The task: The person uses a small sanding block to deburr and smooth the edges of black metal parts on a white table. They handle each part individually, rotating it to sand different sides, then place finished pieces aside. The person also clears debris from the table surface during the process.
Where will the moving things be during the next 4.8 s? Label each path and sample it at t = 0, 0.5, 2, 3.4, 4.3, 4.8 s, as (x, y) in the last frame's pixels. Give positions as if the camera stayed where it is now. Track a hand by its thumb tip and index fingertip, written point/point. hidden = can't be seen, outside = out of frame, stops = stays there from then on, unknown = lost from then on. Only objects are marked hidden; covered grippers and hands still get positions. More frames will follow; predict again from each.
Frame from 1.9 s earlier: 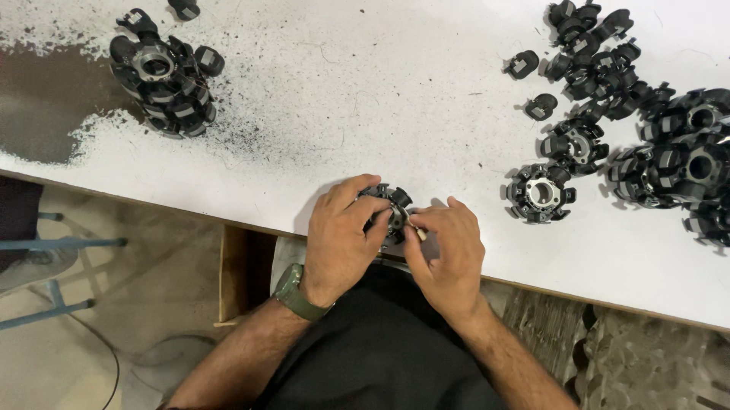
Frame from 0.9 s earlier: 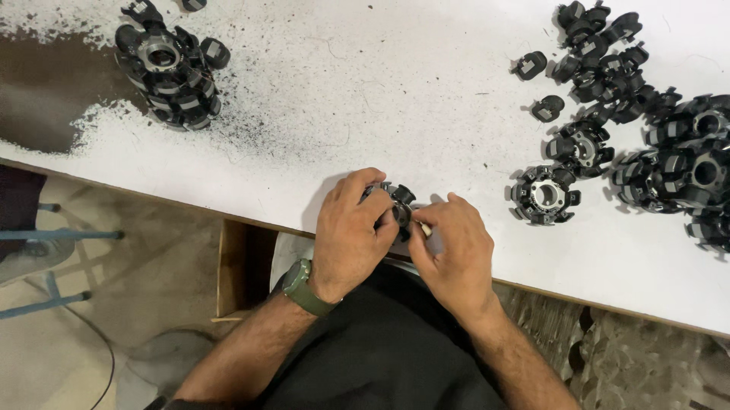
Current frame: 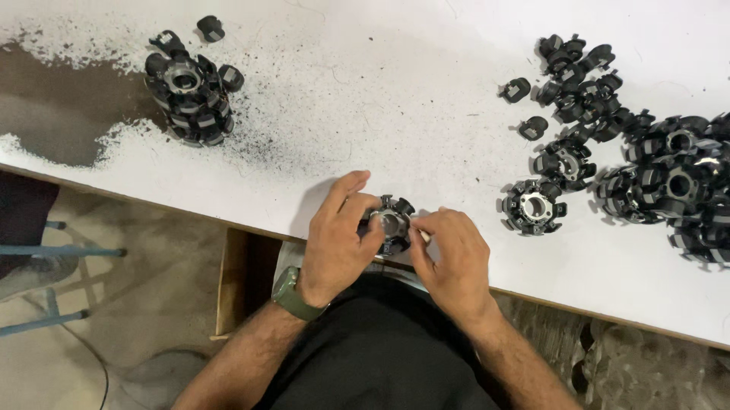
small blade with taped grip: (422, 233) (420, 231) (415, 239) (417, 238) (591, 258) (610, 251)
black stator core with metal hub: (389, 223) (389, 223) (395, 232) (397, 233) (576, 179) (631, 138)
black stator core with metal hub: (534, 207) (534, 207) (534, 207) (534, 207) (560, 190) hidden
left hand: (377, 220)/(375, 206) (381, 218)/(378, 204) (383, 218)/(383, 207) (385, 231)/(377, 204) (551, 222)/(577, 157) (574, 191)/(617, 117)
right hand: (414, 231)/(419, 221) (410, 227)/(417, 219) (405, 238)/(411, 230) (411, 239)/(417, 230) (589, 272)/(611, 269) (603, 260)/(625, 263)

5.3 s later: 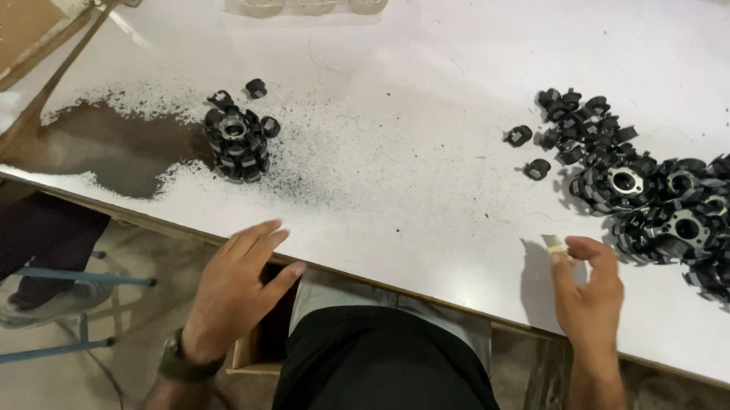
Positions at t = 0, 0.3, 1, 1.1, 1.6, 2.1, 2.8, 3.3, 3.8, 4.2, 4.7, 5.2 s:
small blade with taped grip: (558, 247) (433, 275) (517, 250) (513, 254) (422, 300) (501, 263) (443, 272) stops
black stator core with metal hub: (233, 129) (233, 129) (233, 129) (241, 125) (320, 181) (398, 237) (421, 262) stops
black stator core with metal hub: (238, 148) (238, 148) (238, 148) (248, 146) (315, 188) (308, 184) stops
black stator core with metal hub: (243, 165) (243, 165) (243, 165) (254, 165) (314, 195) stops
left hand: (299, 272)/(284, 237) (383, 98)/(349, 60) (235, 131)/(183, 104) (262, 123)/(218, 97) (330, 200)/(309, 128) (411, 272)/(399, 197) (417, 267)/(413, 256) (416, 267)/(419, 257) stops
right hand: (560, 258)/(574, 243) (438, 281)/(437, 264) (519, 258)/(529, 246) (514, 263)/(521, 250) (426, 305)/(424, 290) (504, 272)/(511, 258) (442, 279)/(450, 265) (434, 281)/(442, 268) (432, 274)/(438, 265) (441, 279)/(449, 269) (435, 277)/(441, 266) (437, 275)/(443, 266)

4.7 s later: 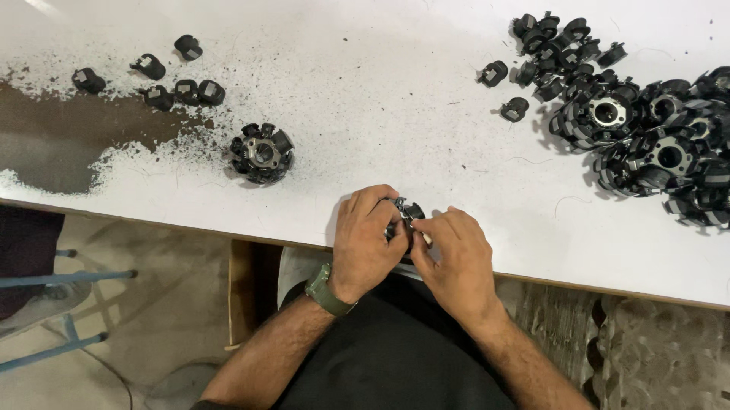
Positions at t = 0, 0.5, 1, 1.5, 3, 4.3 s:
small blade with taped grip: (423, 235) (426, 233) (441, 225) (429, 222) (418, 234) (436, 228)
black stator core with metal hub: (399, 224) (401, 223) (397, 224) (398, 225) (397, 231) (508, 180)
black stator core with metal hub: (262, 151) (262, 151) (262, 151) (262, 151) (262, 151) (381, 219)
left hand: (398, 223)/(395, 222) (400, 224)/(396, 221) (383, 216)/(375, 205) (390, 218)/(387, 204) (381, 226)/(380, 212) (392, 230)/(396, 203)
right hand: (414, 235)/(420, 224) (416, 233)/(422, 223) (432, 225)/(439, 218) (422, 223)/(428, 214) (410, 234)/(412, 223) (436, 238)/(443, 226)

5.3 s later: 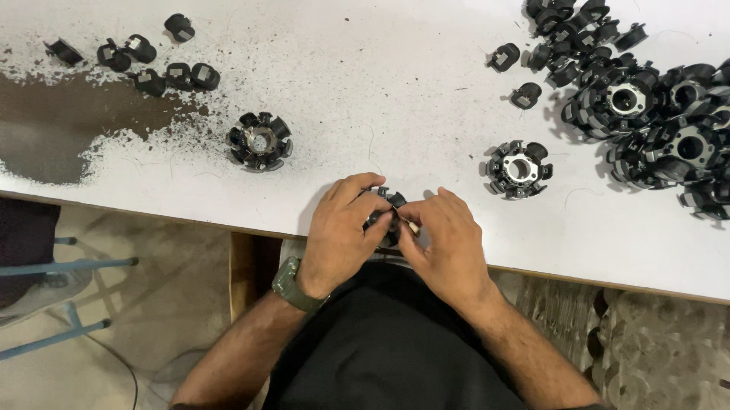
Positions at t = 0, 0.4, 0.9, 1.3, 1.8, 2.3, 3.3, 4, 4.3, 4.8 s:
small blade with taped grip: (411, 225) (413, 226) (408, 226) (418, 219) (413, 219) (411, 229) (406, 226) (436, 192) (430, 201) (402, 223)
black stator core with metal hub: (382, 216) (384, 216) (383, 216) (381, 216) (379, 218) (385, 223) (383, 222) (439, 146) stops
black stator core with metal hub: (259, 141) (259, 141) (259, 141) (259, 141) (259, 141) (259, 141) (259, 141) (357, 204) (371, 210) (372, 215)
left hand: (387, 217)/(383, 208) (382, 216)/(376, 216) (384, 218)/(377, 214) (379, 216)/(368, 195) (368, 210)/(368, 194) (374, 209)/(376, 195) (368, 231)/(371, 218) (386, 230)/(358, 166) (389, 222)/(378, 196) (370, 214)/(366, 205)
right hand: (400, 224)/(405, 214) (406, 229)/(409, 219) (401, 226)/(401, 215) (410, 217)/(414, 210) (404, 218)/(410, 209) (404, 228)/(406, 216) (405, 223)/(403, 214) (429, 195)/(432, 186) (429, 210)/(437, 199) (394, 223)/(396, 209)

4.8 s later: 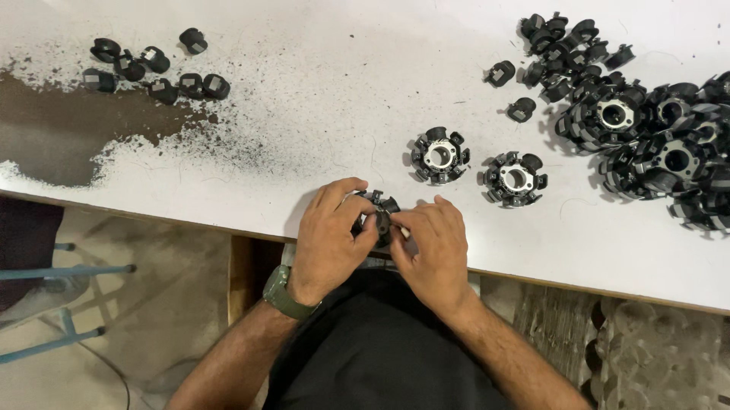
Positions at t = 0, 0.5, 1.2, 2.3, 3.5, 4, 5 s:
small blade with taped grip: (403, 230) (407, 231) (403, 232) (415, 227) (405, 233) (403, 233) (481, 214)
black stator core with metal hub: (374, 220) (375, 220) (377, 221) (374, 221) (379, 226) (379, 228) (390, 229)
left hand: (371, 221)/(368, 212) (378, 219)/(372, 217) (375, 224)/(369, 223) (369, 219)/(355, 207) (368, 211)/(371, 202) (365, 220)/(366, 212) (415, 256)/(394, 188)
right hand: (394, 230)/(396, 216) (398, 230)/(404, 220) (395, 231)/(398, 222) (407, 223)/(411, 218) (398, 233)/(400, 223) (394, 233)/(395, 221) (482, 224)/(492, 219)

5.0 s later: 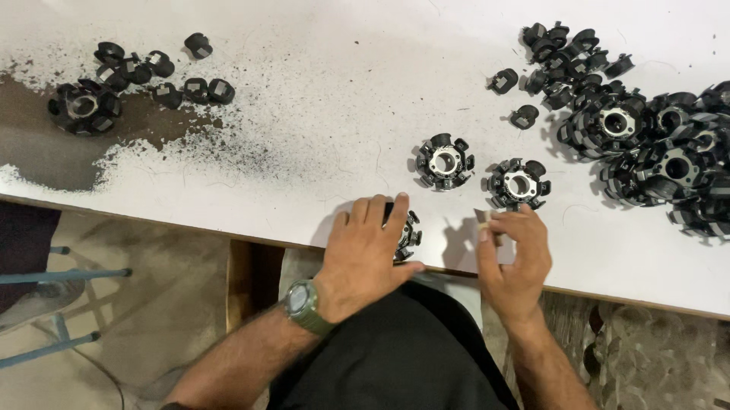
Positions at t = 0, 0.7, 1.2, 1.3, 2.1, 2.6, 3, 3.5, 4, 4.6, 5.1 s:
small blade with taped grip: (484, 219) (569, 242) (568, 245) (571, 245) (595, 245) (532, 219) (526, 222) (517, 224) (452, 221) (427, 227) (433, 223)
black stator core with metal hub: (445, 162) (445, 162) (445, 162) (489, 195) hidden hidden hidden hidden hidden hidden hidden
black stator core with metal hub: (394, 233) (500, 165) (469, 182) (489, 186) (615, 166) stops
black stator core with metal hub: (83, 107) (83, 107) (83, 107) (83, 107) (83, 107) (77, 104) (172, 129) (380, 196) (403, 211) stops
left hand: (418, 260)/(397, 192) (502, 200)/(511, 130) (476, 214)/(480, 146) (488, 219)/(495, 151) (565, 218)/(590, 138) (111, 108)/(11, 57) (221, 183)/(118, 127) (375, 226)/(378, 166) (411, 230)/(412, 208) (398, 218)/(397, 210) (404, 216)/(398, 213)
right hand: (485, 228)/(494, 224) (569, 258)/(587, 254) (569, 256)/(586, 254) (572, 256)/(589, 254) (595, 254)/(613, 256) (538, 229)/(553, 226) (528, 234)/(545, 226) (521, 236)/(536, 226) (456, 230)/(463, 218) (417, 224)/(424, 214) (424, 225)/(432, 215)

